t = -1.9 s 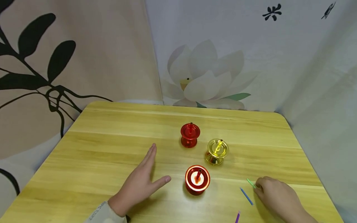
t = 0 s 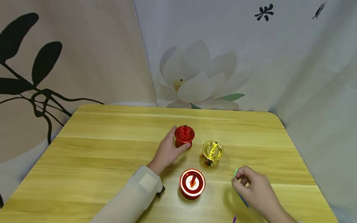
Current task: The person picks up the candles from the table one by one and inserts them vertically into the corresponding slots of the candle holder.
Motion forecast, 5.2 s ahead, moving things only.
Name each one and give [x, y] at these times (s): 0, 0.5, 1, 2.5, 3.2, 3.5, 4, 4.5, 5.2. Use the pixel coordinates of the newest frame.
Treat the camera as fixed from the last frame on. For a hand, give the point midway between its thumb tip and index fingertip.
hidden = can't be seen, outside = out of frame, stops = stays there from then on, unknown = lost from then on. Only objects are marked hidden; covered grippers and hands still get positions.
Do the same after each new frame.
green candle: [235, 175] [227, 166] [220, 154] [191, 123] [187, 126] stops
left hand: [179, 134] [181, 132] [182, 132] [183, 134] [182, 134] [181, 134] [173, 139] [173, 153] [184, 156]
right hand: [231, 180] [223, 171] [217, 158] [187, 126] [187, 127] [199, 131] [224, 158] [236, 192] [242, 200]

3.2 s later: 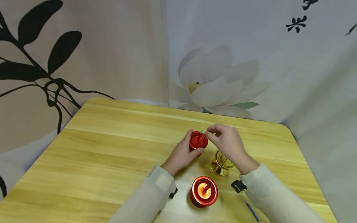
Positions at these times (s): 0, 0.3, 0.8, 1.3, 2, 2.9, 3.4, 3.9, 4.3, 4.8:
blue candle: [252, 212] [252, 212] [252, 212] [252, 212] [252, 207] [248, 200] [253, 191] [253, 181] [252, 173] [246, 162]
left hand: [195, 138] [194, 138] [187, 143] [186, 158] [197, 161] [206, 160] [211, 159] [216, 158] [218, 158] [222, 156]
right hand: [203, 132] [215, 138] [240, 168] [249, 204] [255, 212] [243, 203] [246, 194] [244, 184] [242, 175] [238, 163]

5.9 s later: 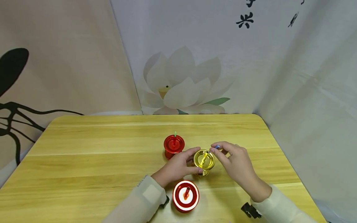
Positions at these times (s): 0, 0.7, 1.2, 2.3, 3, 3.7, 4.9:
purple candle: outside outside outside outside outside outside [221, 214]
left hand: [199, 158] [198, 158] [197, 158] [183, 163] [174, 172] [183, 188] [186, 193]
right hand: [207, 149] [205, 150] [204, 150] [212, 167] [221, 205] outside [218, 210]

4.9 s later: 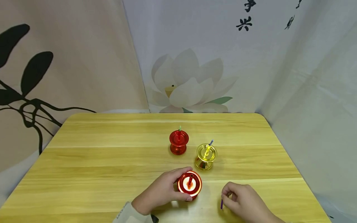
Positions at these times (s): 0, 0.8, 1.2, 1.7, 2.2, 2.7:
purple candle: [222, 203] [211, 187] [206, 182] [201, 175] [196, 171] [193, 174]
right hand: [218, 198] [212, 183] [208, 178] [203, 172] [198, 169] [192, 172]

